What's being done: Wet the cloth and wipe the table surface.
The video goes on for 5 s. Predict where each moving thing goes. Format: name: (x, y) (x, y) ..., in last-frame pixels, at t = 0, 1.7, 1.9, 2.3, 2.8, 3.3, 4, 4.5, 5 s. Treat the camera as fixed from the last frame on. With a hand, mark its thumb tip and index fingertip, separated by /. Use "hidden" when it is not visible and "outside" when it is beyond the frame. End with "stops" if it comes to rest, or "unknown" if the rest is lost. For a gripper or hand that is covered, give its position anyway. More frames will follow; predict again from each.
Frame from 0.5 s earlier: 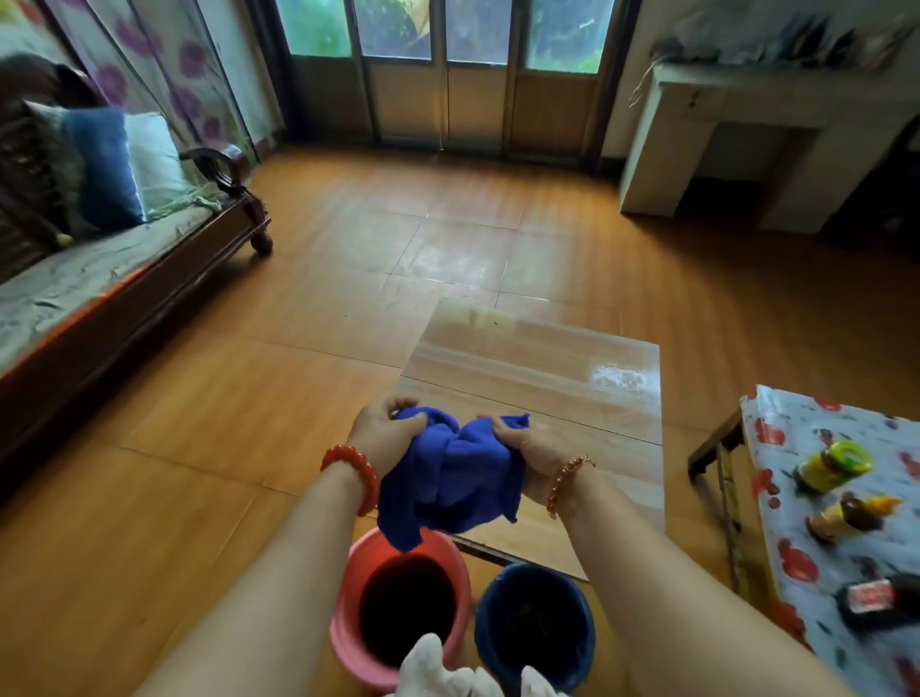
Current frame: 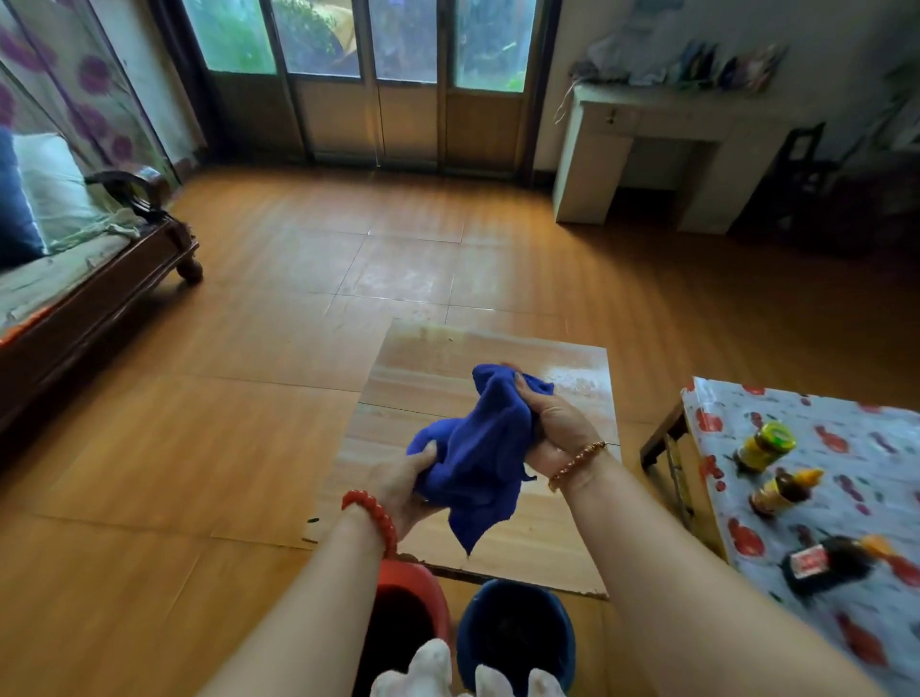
blue cloth: (480, 453) (594, 489) (595, 518) (585, 549) (584, 481) (582, 396) (570, 351) (588, 431) (568, 535)
right hand: (512, 378)/(503, 379) (593, 490)/(618, 481) (559, 522)/(590, 510) (539, 549)/(560, 531) (535, 486)/(556, 465) (546, 404)/(562, 379) (540, 357)/(547, 342) (556, 442)/(566, 420) (518, 553)/(543, 517)

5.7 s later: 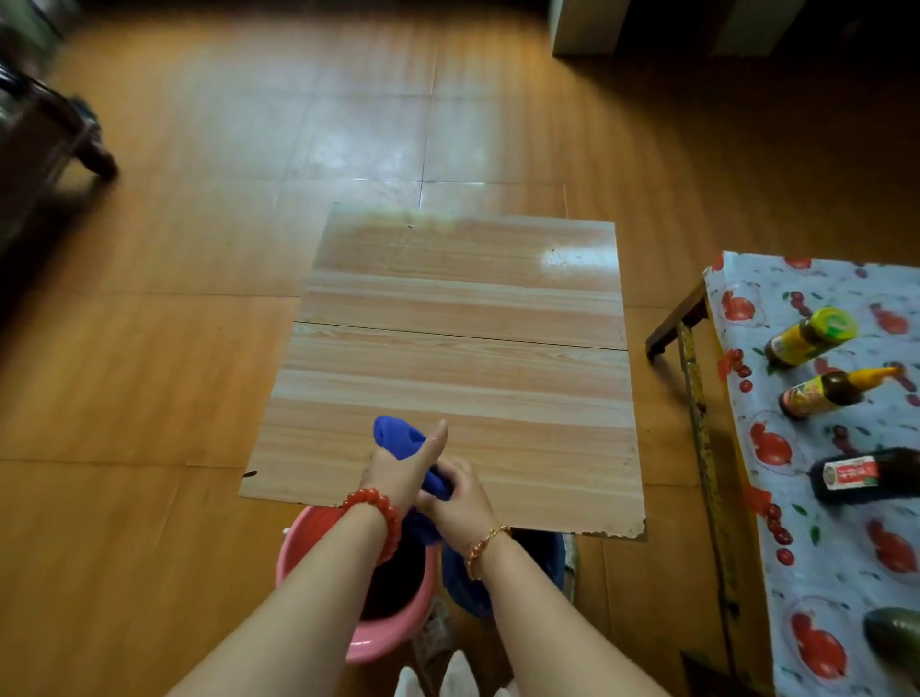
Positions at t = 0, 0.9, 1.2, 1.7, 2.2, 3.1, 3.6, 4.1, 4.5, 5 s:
blue cloth: (411, 467) (553, 364) (533, 426) (533, 485) (564, 305) (416, 268) (365, 358) (398, 447) (510, 469) (611, 493)
left hand: (422, 443)/(414, 467) (468, 355)/(440, 361) (462, 388)/(445, 389) (455, 404)/(448, 405) (502, 326)/(497, 324) (372, 347)/(361, 340) (319, 415)/(310, 411) (309, 457)/(295, 450) (426, 467)/(417, 457) (549, 501)/(542, 489)
right hand: (403, 492)/(399, 465) (551, 346)/(542, 345) (501, 440)/(519, 414) (475, 500)/(505, 460) (517, 303)/(548, 274) (370, 287)/(388, 250) (314, 387)/(334, 340) (343, 491)/(351, 438) (454, 503)/(464, 447) (606, 515)/(597, 470)

